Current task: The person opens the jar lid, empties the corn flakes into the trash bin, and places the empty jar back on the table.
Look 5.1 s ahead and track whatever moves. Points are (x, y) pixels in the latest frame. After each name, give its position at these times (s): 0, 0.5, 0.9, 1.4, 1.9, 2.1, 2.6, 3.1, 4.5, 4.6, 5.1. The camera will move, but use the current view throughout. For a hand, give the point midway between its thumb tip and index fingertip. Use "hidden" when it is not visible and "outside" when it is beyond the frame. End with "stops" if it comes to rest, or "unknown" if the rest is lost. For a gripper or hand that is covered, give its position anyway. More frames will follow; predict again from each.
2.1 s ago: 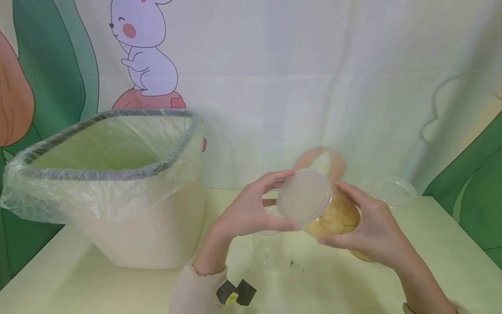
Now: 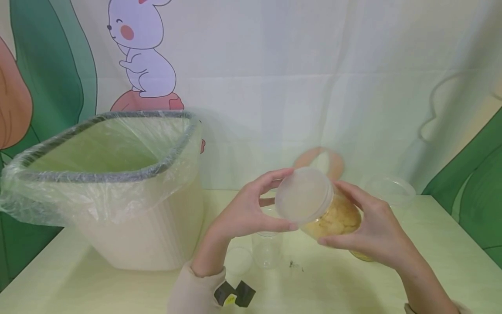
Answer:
clear plastic jar of corn flakes: (328, 210) (329, 209) (332, 205) (338, 202) (338, 198) (339, 196) stops
large translucent round lid: (304, 195) (302, 193) (298, 191) (289, 196) (279, 209) (275, 210) (274, 220) (287, 231) (313, 259) (315, 262) (321, 270)
left hand: (292, 194) (289, 192) (286, 191) (277, 194) (270, 204) (266, 205) (266, 213) (276, 223) (301, 247) (303, 249) (308, 257)
right hand: (317, 207) (320, 205) (324, 203) (329, 200) (334, 197) (335, 196) (339, 194) stops

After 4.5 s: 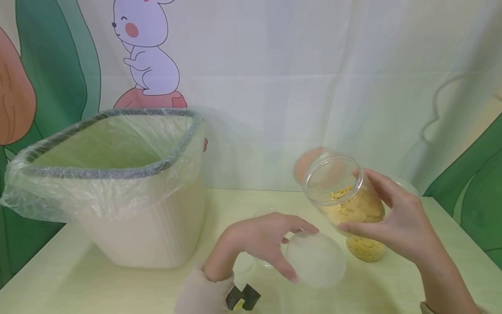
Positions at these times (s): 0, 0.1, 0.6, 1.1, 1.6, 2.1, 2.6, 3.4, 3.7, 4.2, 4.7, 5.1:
large translucent round lid: (315, 259) (317, 262) (323, 270) (326, 278) (327, 284) (326, 288) (326, 292) (321, 295) stops
left hand: (303, 247) (305, 249) (310, 257) (313, 264) (316, 270) (317, 273) (318, 275) (311, 279) (310, 279) (313, 281) (315, 272) (313, 262)

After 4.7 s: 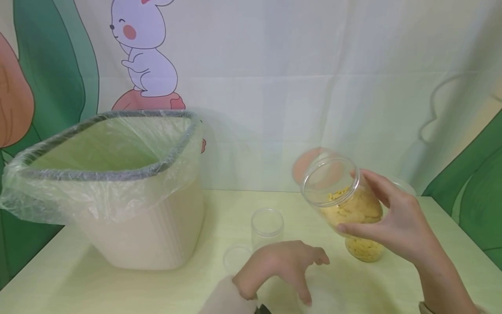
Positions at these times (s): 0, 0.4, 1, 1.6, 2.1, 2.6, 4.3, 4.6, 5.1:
clear plastic jar of corn flakes: (341, 195) (340, 195) (338, 196) (327, 199) (320, 194) (308, 189) (265, 157) (259, 155) (248, 152)
left hand: (314, 273) (311, 262) (299, 242) (283, 221) (272, 212) (251, 189) unknown
right hand: (339, 194) (338, 194) (334, 196) (326, 199) (317, 195) (306, 191) (269, 160) (263, 158) (252, 156)

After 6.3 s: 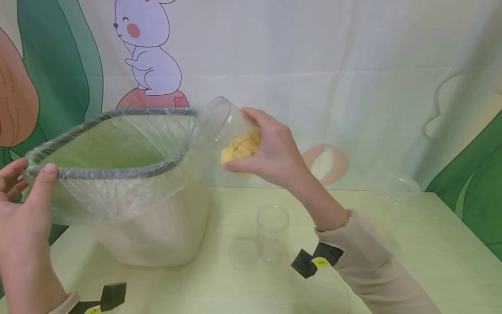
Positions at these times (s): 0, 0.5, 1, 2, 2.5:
clear plastic jar of corn flakes: (231, 136) (219, 128) (202, 118) (186, 106) (175, 107)
right hand: (235, 139) (226, 131) (212, 121) (194, 109) (188, 111)

